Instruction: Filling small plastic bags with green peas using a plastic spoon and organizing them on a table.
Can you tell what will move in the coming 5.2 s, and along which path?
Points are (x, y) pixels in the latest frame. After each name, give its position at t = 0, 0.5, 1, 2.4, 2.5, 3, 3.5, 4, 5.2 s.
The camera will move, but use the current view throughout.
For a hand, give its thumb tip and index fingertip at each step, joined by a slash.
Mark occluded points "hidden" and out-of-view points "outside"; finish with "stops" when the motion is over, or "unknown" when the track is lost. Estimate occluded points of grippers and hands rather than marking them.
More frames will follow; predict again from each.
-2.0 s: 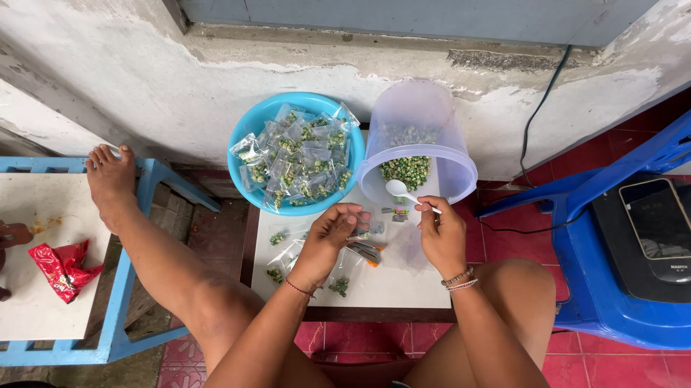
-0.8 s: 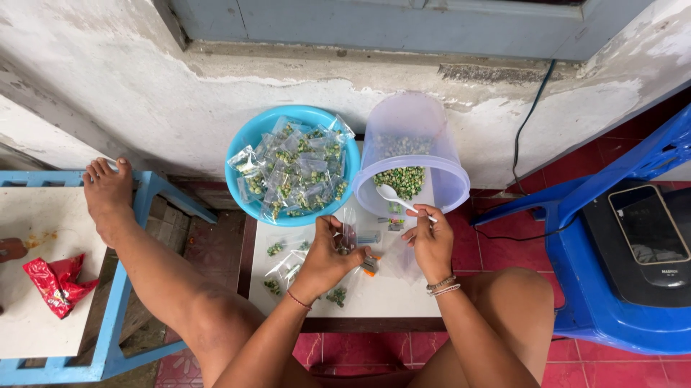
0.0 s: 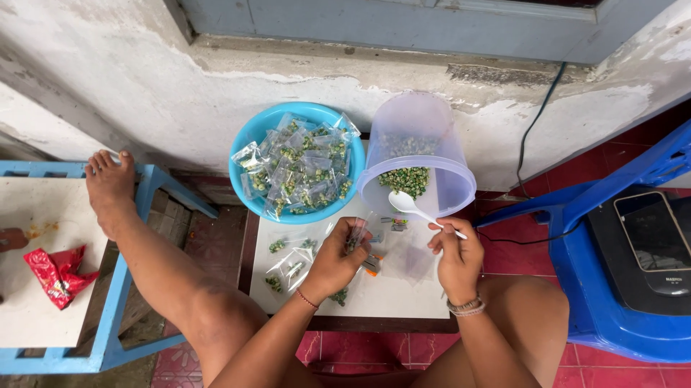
white plastic spoon: (421, 213) (417, 235) (422, 230) (405, 187) (404, 188) (404, 189) (405, 200) (414, 219) (424, 213)
left hand: (365, 247)/(365, 229) (367, 251)/(367, 226) (367, 251)/(368, 227) (371, 252)/(353, 219) (371, 251)/(353, 218) (372, 251)/(353, 218) (369, 249)/(353, 218) (370, 249)/(353, 219) (369, 256)/(360, 215)
right hand: (449, 226)/(440, 223) (453, 248)/(441, 246) (455, 246)/(440, 247) (416, 199)/(409, 193) (415, 201)/(408, 197) (421, 204)/(412, 200) (421, 216)/(413, 210) (431, 224)/(424, 223) (449, 228)/(438, 224)

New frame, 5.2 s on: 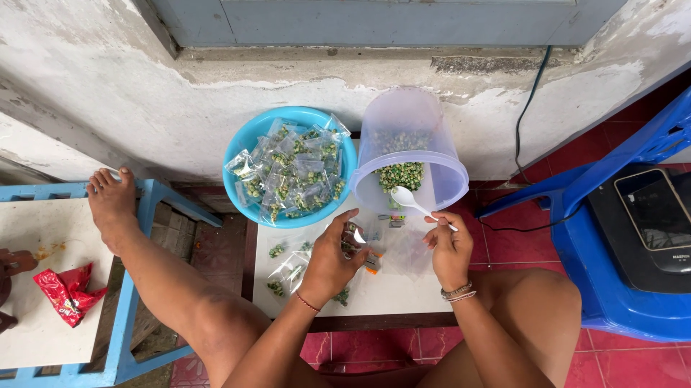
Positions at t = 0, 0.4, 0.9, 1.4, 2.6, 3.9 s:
white plastic spoon: (419, 207) (424, 212) (404, 225) (404, 227) (412, 204) (405, 202)
small clear plastic bag: (353, 237) (358, 237) (357, 237) (358, 237) (338, 235) (296, 243)
left hand: (365, 253)/(354, 213) (365, 252)/(358, 213) (361, 252)/(358, 210) (360, 255)/(359, 212) (355, 254)/(349, 217) (298, 264)/(291, 226)
right hand: (445, 220)/(434, 217) (458, 226)/(445, 222) (439, 235)/(423, 239) (437, 239)/(421, 243) (442, 213)/(428, 216) (429, 214)/(418, 211)

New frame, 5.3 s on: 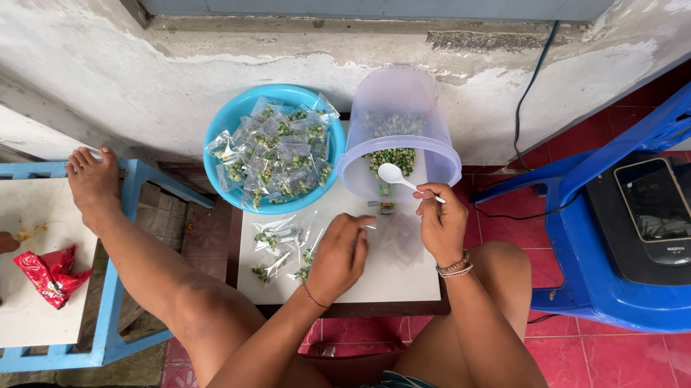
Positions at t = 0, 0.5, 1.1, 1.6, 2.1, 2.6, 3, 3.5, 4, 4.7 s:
white plastic spoon: (405, 182) (398, 195) (393, 191) (394, 190) (395, 190) (396, 190) (403, 186) (397, 179) stops
small clear plastic bag: hidden (327, 234) (328, 237) (336, 231) (335, 235) (335, 236) (341, 236) (353, 236) stops
left hand: (363, 233)/(374, 220) (339, 231)/(336, 205) (350, 236)/(349, 226) (352, 237)/(332, 229) (359, 241)/(342, 225) (320, 220)/(340, 208) (332, 235)/(343, 210) (357, 246)/(341, 235) (352, 237)/(356, 235) (351, 241)/(346, 235)
right hand: (432, 192)/(420, 192) (419, 199)/(409, 200) (415, 196)/(405, 197) (415, 196)/(405, 197) (416, 195)/(407, 196) (420, 196)/(410, 196) (424, 194)/(414, 194) (415, 193)/(406, 191) stops

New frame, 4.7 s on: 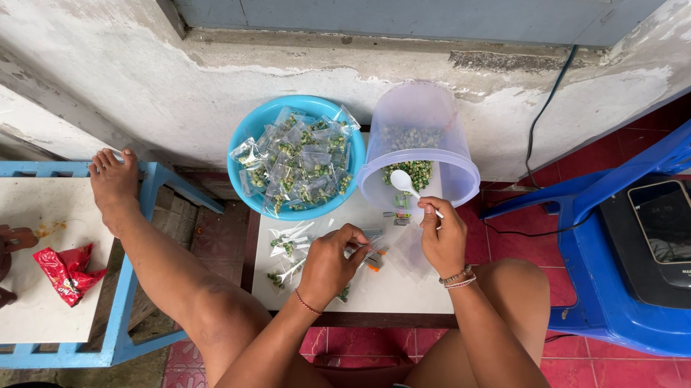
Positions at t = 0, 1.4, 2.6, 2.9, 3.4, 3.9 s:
white plastic spoon: (412, 191) (407, 195) (411, 197) (419, 207) (416, 221) (406, 222)
left hand: (366, 249)/(361, 243) (367, 253)/(364, 246) (363, 246)/(361, 240) (361, 238)/(357, 234) (365, 237)/(358, 232) (361, 232)/(353, 230)
right hand: (431, 205)/(422, 202) (427, 208)/(419, 205) (446, 207)/(431, 205) (458, 211)/(442, 214) (457, 225)/(439, 230) (442, 235)/(422, 238)

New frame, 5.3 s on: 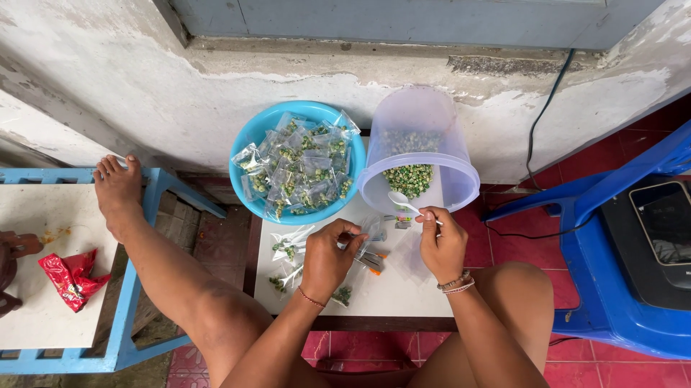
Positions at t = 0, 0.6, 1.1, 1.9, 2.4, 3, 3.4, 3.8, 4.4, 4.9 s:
white plastic spoon: (411, 207) (409, 203) (406, 199) (408, 202) (408, 221) (411, 221) (413, 212) (404, 201) stops
right hand: (432, 211)/(422, 213) (435, 213)/(423, 213) (435, 213)/(420, 211) (443, 215)/(428, 213) (446, 234)/(428, 236) (444, 238)/(424, 235) (435, 216)/(425, 217) (424, 209)/(414, 209) stops

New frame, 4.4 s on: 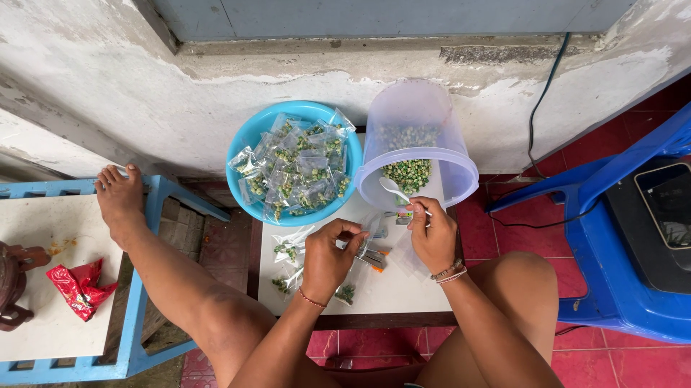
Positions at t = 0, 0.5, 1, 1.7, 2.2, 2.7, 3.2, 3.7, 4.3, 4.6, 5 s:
white plastic spoon: (402, 194) (400, 193) (403, 190) (417, 213) (407, 226) (425, 204) (419, 210) (427, 210) stops
right hand: (420, 204)/(413, 203) (419, 205)/(412, 203) (425, 204)/(415, 201) (456, 224)/(438, 225) (442, 240)/(421, 242) (453, 219)/(440, 215) (436, 214)/(431, 214) (438, 213)/(438, 215) (442, 215)/(438, 217) (447, 216)/(440, 216) (460, 210)/(447, 212)

